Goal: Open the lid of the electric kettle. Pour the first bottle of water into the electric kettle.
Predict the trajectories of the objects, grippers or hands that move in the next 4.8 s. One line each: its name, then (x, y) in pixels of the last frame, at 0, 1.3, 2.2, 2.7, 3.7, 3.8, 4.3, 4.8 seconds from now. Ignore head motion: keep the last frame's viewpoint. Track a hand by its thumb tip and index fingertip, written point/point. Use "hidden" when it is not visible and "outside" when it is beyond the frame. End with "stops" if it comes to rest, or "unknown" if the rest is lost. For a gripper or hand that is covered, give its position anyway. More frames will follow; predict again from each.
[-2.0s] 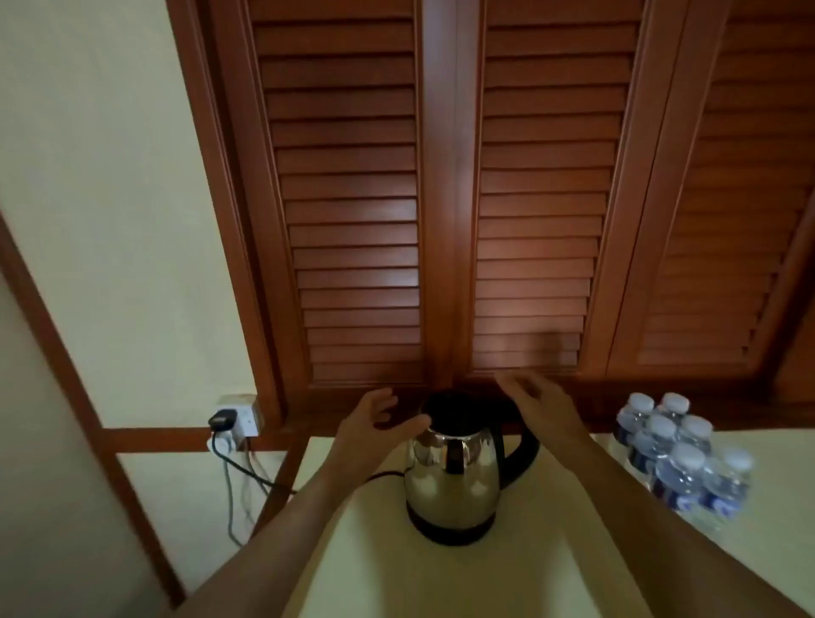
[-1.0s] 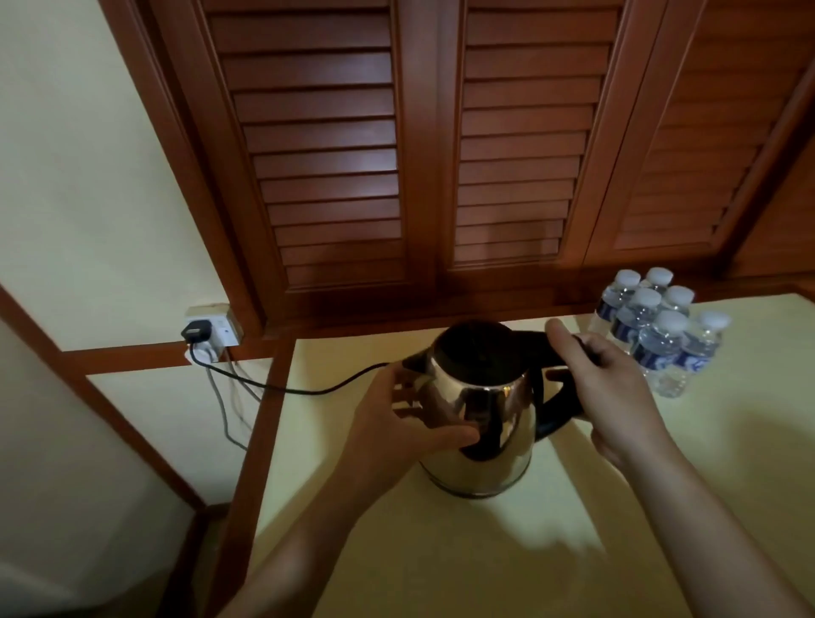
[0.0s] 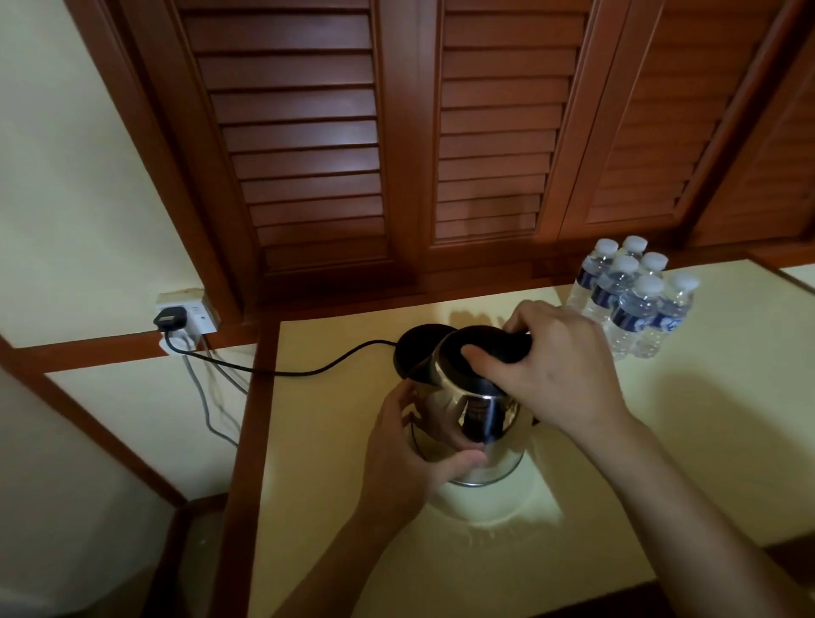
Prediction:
small plastic water bottle: (632, 317) (647, 317) (646, 374) (553, 467) (454, 480) (448, 476) (403, 404) (382, 332)
white bottle cap: (649, 285) (666, 284) hidden hidden (568, 464) (561, 461) hidden hidden
left hand: (488, 462)/(439, 388) (643, 416)/(597, 381) (705, 398)/(649, 363) (634, 506)/(580, 454) (499, 528)/(466, 480) (492, 521)/(457, 473) (453, 433)/(417, 401) (420, 375)/(408, 315)
right hand: (469, 347)/(515, 345) (678, 291)/(678, 278) (686, 340)/(684, 326) (633, 456)/(661, 439) (569, 491)/(563, 463) (557, 485)/(553, 467) (550, 458)/(541, 447) (554, 458)/(543, 442)

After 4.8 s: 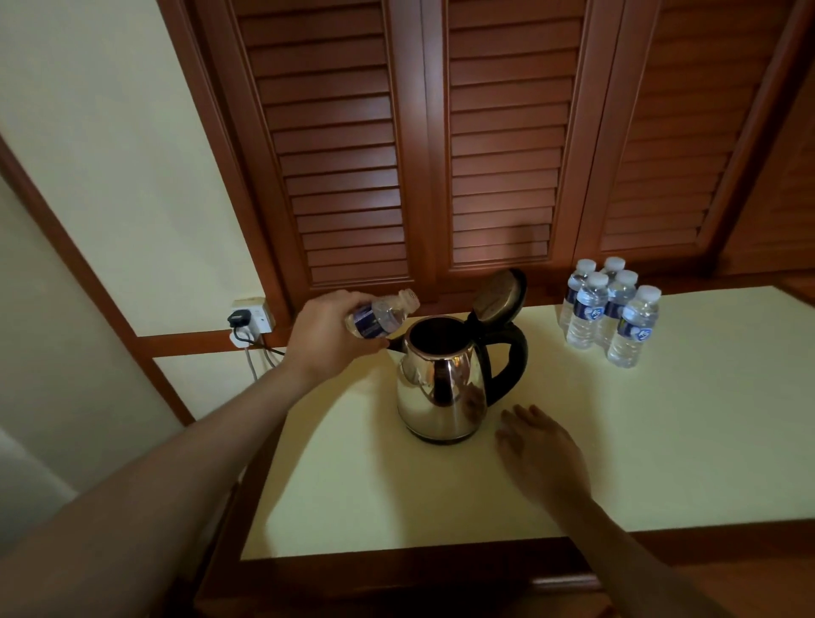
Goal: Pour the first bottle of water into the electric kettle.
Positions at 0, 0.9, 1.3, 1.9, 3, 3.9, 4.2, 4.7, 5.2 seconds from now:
small plastic water bottle: (371, 320) (371, 315) (370, 319) (371, 319) (373, 313) (408, 278) (383, 295) (373, 407) (387, 428)
left hand: (386, 346)/(380, 302) (374, 339)/(377, 296) (373, 342)/(378, 300) (373, 343)/(378, 297) (371, 329)/(383, 286) (405, 282)/(433, 276) (394, 322)/(385, 267) (393, 421)/(366, 396) (412, 450)/(372, 406)

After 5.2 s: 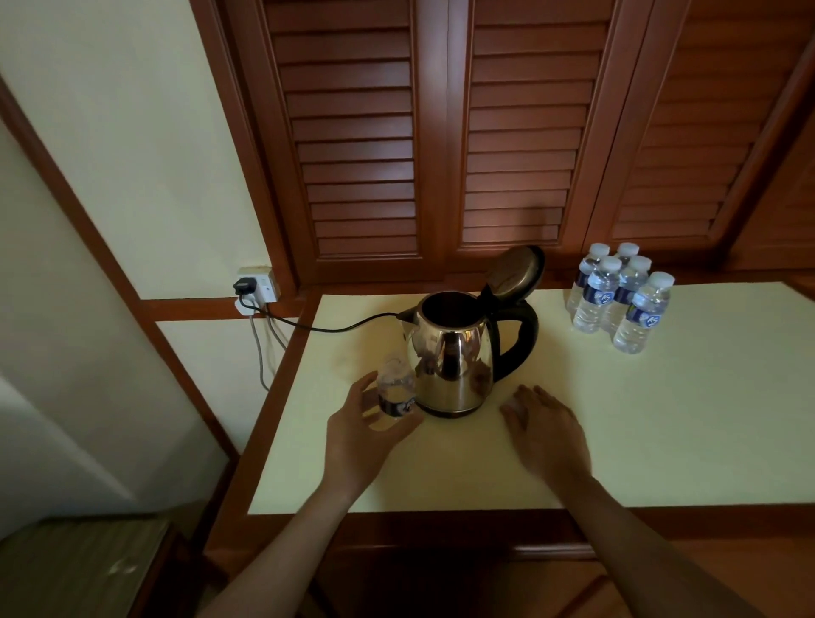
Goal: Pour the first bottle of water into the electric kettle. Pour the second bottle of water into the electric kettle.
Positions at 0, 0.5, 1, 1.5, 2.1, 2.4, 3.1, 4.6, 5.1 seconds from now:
small plastic water bottle: (396, 396) (399, 398) (402, 401) (404, 408) (441, 433) (596, 420) (814, 345) (703, 283) (703, 283)
white bottle cap: hidden (467, 374) (398, 363) (400, 369) (460, 385) (615, 372) outside (727, 250) (727, 250)
left hand: (420, 419)/(382, 375) (414, 431)/(389, 403) (413, 434)/(394, 411) (415, 444)/(395, 428) (446, 470)/(427, 444) (620, 471)/(589, 440) outside/(795, 359) (700, 331)/(684, 332) (676, 336)/(649, 329)
right hand: (509, 410)/(521, 394) (462, 384)/(471, 364) (399, 365)/(378, 348) (374, 371)/(407, 364) (445, 377)/(485, 399) (603, 388)/(644, 395) outside (738, 305)/(745, 295) (699, 295)/(686, 296)

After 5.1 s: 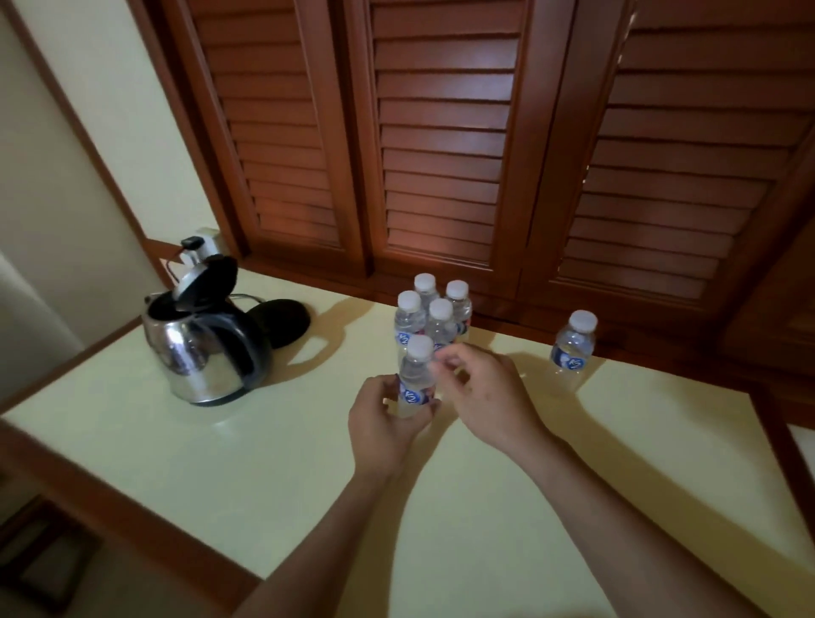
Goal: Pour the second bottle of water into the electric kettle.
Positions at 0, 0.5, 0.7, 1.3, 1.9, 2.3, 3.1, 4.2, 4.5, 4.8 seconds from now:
small plastic water bottle: (415, 385) (227, 421) (163, 437) (93, 437) (96, 377) (89, 311) (133, 275) stops
white bottle cap: (419, 345) (214, 382) (110, 400) (58, 395) (226, 429) (228, 432) (231, 439) (231, 439) hidden hidden
left hand: (437, 405)/(410, 386) (258, 443)/(231, 402) (170, 470)/(150, 433) (94, 470)/(82, 436) (99, 404)/(92, 374) (93, 334)/(84, 300) (120, 297)/(127, 258) (123, 290)/(133, 246) stops
right hand: (433, 363)/(435, 359) (199, 368)/(273, 389) (108, 389)/(162, 405) (55, 396)/(93, 402) (215, 439)/(244, 433) (217, 439)/(249, 431) (215, 440)/(237, 429) (221, 440)/(239, 426) (234, 441)/(253, 420) (220, 436)/(248, 419)

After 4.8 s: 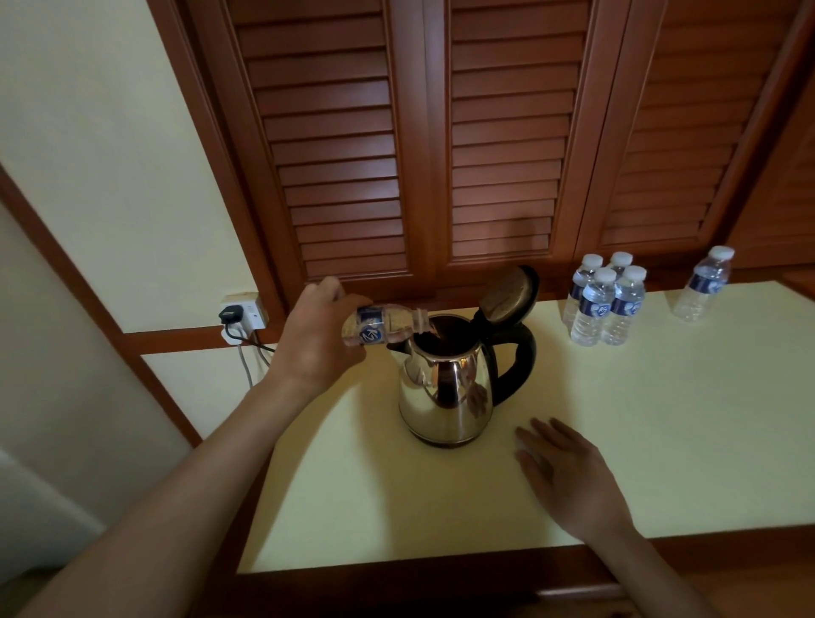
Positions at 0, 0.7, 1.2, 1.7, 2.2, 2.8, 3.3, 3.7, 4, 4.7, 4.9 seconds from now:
small plastic water bottle: (373, 325) (375, 320) (378, 316) (380, 316) (392, 300) (417, 284) (382, 311) (355, 414) (371, 438) (382, 439) (384, 439)
left hand: (361, 349)/(365, 297) (360, 337)/(367, 302) (362, 335)/(372, 294) (354, 333)/(372, 291) (369, 304)/(386, 282) (397, 279)/(452, 250) (361, 330)/(360, 289) (376, 444)/(343, 404) (389, 472)/(364, 439) (399, 474)/(374, 443) (400, 474)/(374, 439)
right hand: (526, 456)/(521, 434) (528, 449)/(522, 427) (527, 427)/(519, 410) (527, 427)/(520, 411) (527, 427)/(520, 410) (526, 426)/(521, 412) (524, 426)/(521, 412) (525, 427)/(525, 412) (521, 431)/(528, 421) (363, 408)/(360, 385) (369, 413)/(353, 393)

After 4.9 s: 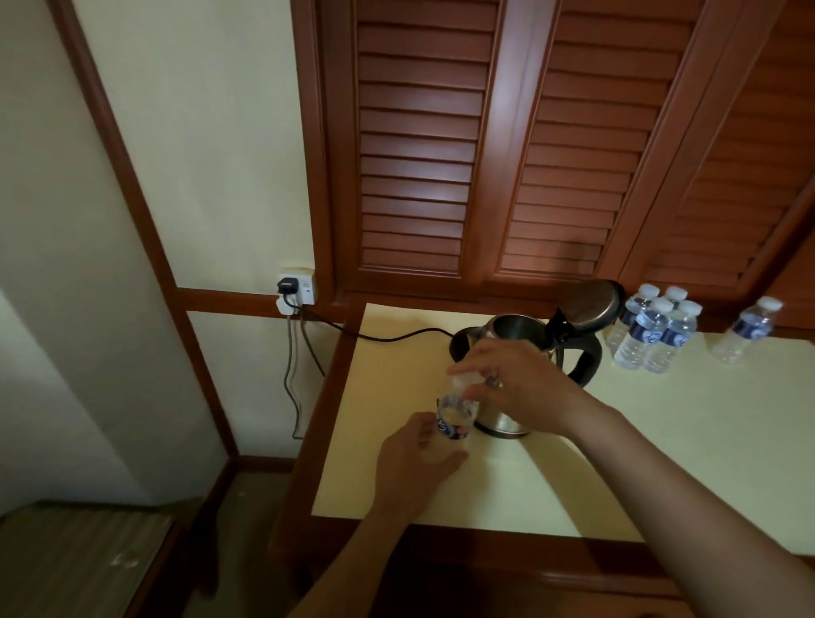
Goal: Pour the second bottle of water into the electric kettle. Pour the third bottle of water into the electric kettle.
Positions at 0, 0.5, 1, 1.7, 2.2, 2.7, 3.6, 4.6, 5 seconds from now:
small plastic water bottle: (453, 418) (451, 423) (453, 425) (562, 452) outside outside (794, 334) (783, 330) (783, 330)
white bottle cap: (466, 380) (460, 382) (465, 383) (590, 413) outside outside (811, 308) (801, 305) (801, 305)
left hand: (468, 451)/(442, 417) (464, 458)/(450, 434) (468, 457)/(449, 430) (562, 502)/(524, 475) outside (802, 445)/(745, 404) (783, 394)/(727, 361) (748, 388)/(713, 372) (712, 404)/(648, 374)
right hand: (461, 388)/(445, 368) (445, 396)/(470, 389) (438, 390)/(475, 386) (550, 404)/(568, 399) outside outside (773, 354)/(778, 343) (785, 372)/(790, 360) (717, 318)/(714, 306)

